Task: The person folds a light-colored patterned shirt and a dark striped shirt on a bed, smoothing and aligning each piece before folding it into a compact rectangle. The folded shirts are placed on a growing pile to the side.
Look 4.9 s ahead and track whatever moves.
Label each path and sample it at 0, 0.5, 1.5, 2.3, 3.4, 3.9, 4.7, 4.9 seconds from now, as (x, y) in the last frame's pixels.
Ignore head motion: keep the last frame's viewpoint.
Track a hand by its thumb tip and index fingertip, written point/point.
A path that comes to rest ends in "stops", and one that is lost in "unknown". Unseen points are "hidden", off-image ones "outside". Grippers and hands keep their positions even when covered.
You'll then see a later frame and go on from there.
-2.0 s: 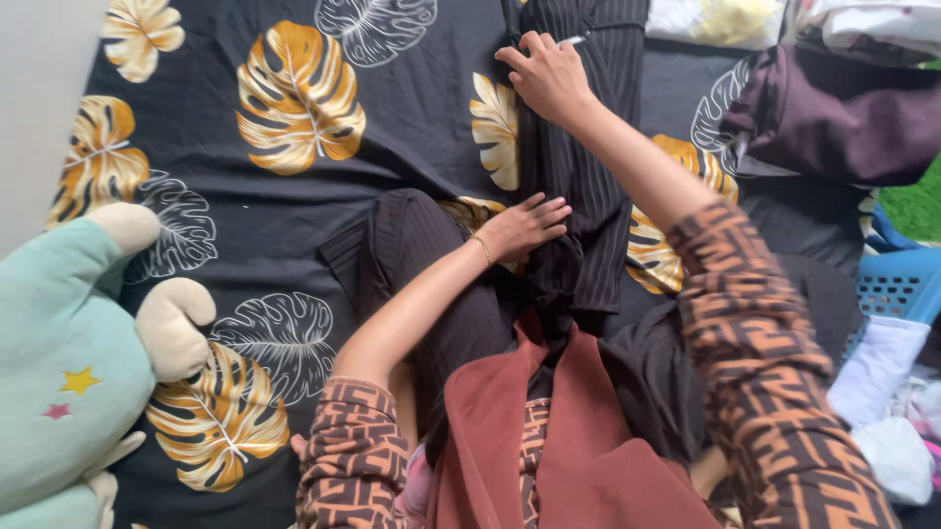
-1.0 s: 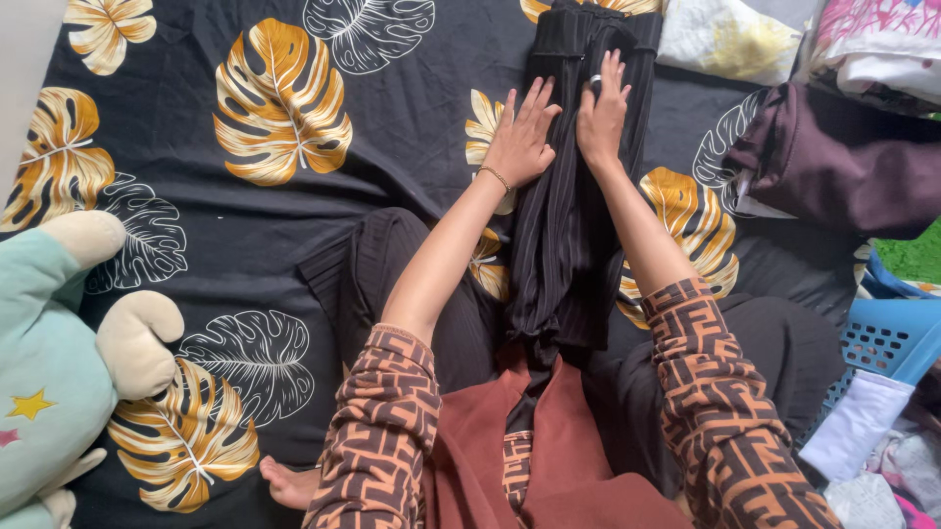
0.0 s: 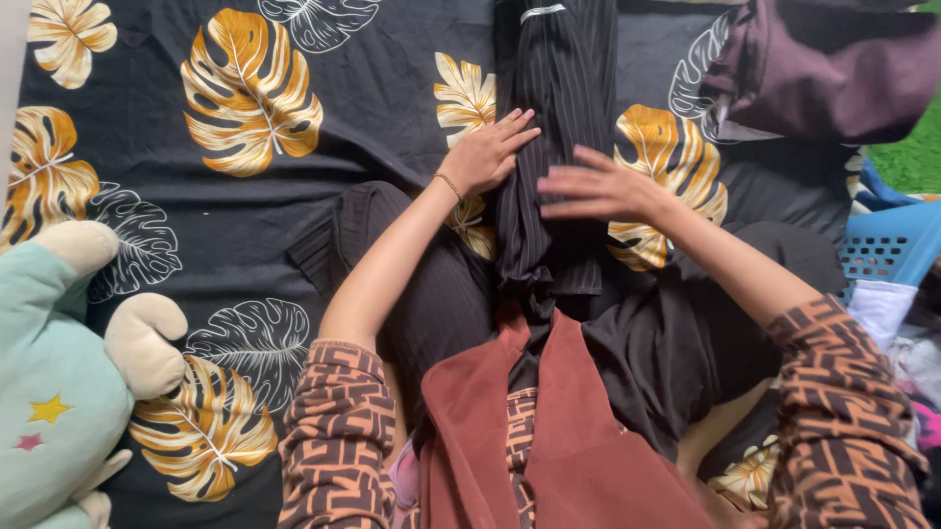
black pinstriped garment: (554, 132) (561, 114) (558, 88) (574, 135) (567, 142) (570, 149) (587, 207) (589, 195)
left hand: (510, 159)/(534, 127) (508, 203)/(540, 150) (520, 151)/(499, 142) (518, 211)/(517, 220) (514, 186)/(503, 182) (509, 192)/(498, 184) (554, 284)/(568, 227) (564, 282)/(551, 223)
right hand: (578, 193)/(544, 199) (583, 176)/(571, 150) (612, 135)/(598, 138) (539, 202)/(539, 161) (579, 141)/(595, 136) (539, 272)/(519, 237) (607, 303)/(558, 254) (594, 272)/(535, 234)

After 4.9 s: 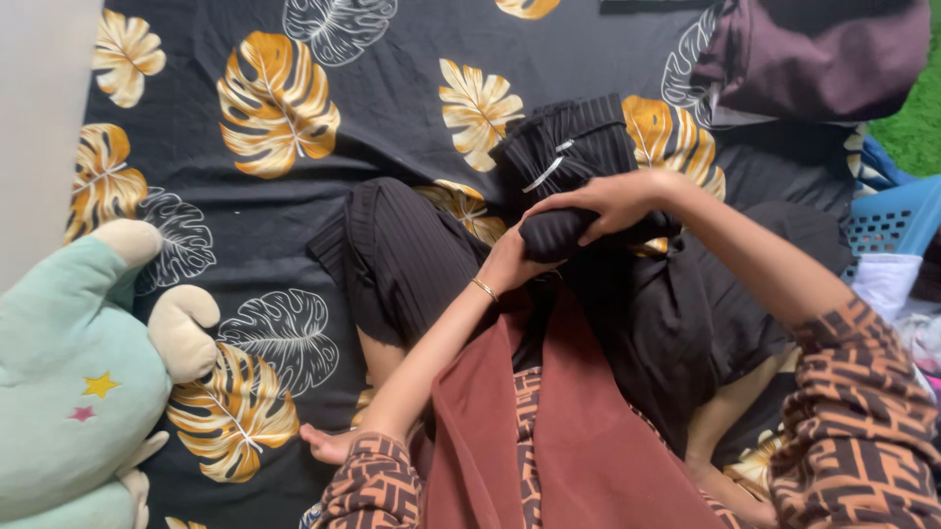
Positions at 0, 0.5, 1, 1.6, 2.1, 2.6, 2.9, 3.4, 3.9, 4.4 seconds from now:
black pinstriped garment: (578, 173) (555, 139) (538, 108) (524, 104) (546, 106) (565, 119) (572, 114) (571, 118) (590, 138) (591, 129)
left hand: (559, 261)/(545, 205) (522, 183)/(523, 177) (533, 161)/(518, 175) (516, 153)/(507, 186) (506, 154)/(513, 172) (543, 167)/(548, 203) (543, 168)/(550, 202) (547, 208)/(537, 205) (524, 159)/(499, 161) (551, 168)/(527, 134)
right hand: (584, 245)/(528, 211) (522, 133)/(514, 113) (497, 63)/(531, 75) (484, 61)/(491, 43) (466, 104)/(466, 71) (595, 177)/(600, 171) (585, 168)/(602, 148) (575, 167)/(597, 139) (627, 146)/(662, 121) (613, 134)/(649, 90)

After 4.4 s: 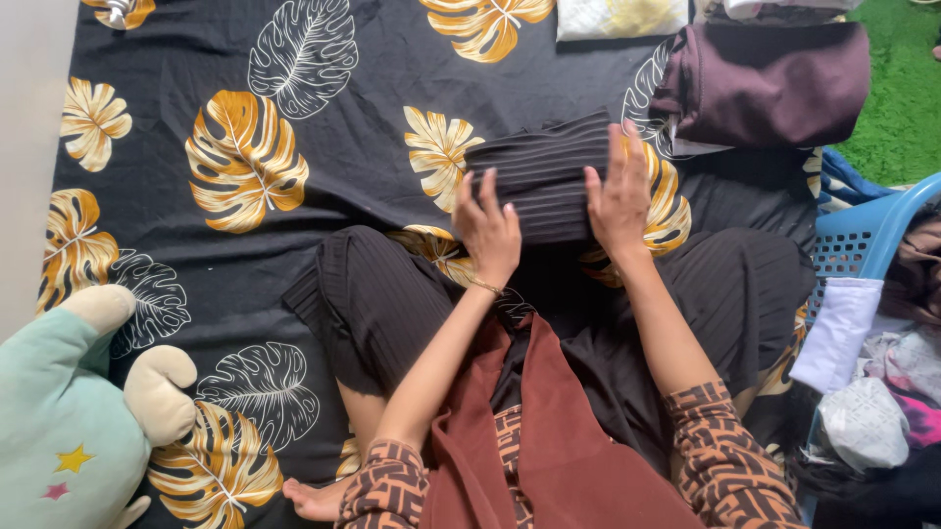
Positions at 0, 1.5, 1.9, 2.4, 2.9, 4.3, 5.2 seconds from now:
black pinstriped garment: (541, 179) (613, 80) (623, 63) (660, 121) stops
light brown top: (919, 257) (919, 257) (919, 257) (922, 254) outside (588, 278) (642, 173)
left hand: (518, 203)/(491, 172) (575, 122)/(541, 104) (588, 131)/(554, 102) (784, 310)/(819, 263) (770, 339)/(809, 261) (528, 312)/(527, 298) (397, 204)/(410, 191)
right hand: (575, 169)/(606, 125) (654, 132)/(677, 121) (658, 124)/(684, 113) (921, 289)/outside (920, 341)/(932, 342) (698, 307)/(699, 296) (915, 256)/outside

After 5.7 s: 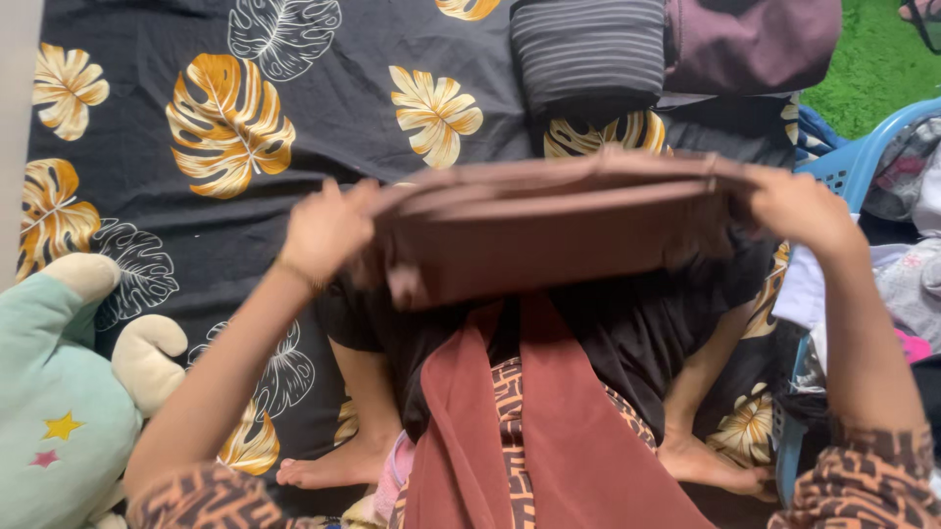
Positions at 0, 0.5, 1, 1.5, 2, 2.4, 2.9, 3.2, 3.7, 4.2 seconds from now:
light brown top: (556, 228) (577, 18) (522, 256) (513, 176) (524, 177) (528, 134) (552, 98) (566, 82) (544, 90) hidden
right hand: (759, 197)/(741, 175) outside (728, 293)/(729, 295) (651, 155)/(676, 136) (600, 206)/(627, 215) (711, 126)/(706, 139) (804, 34)/(861, 12) (815, 33)/(804, 38) (809, 32)/(828, 34) (764, 31)/(793, 13)

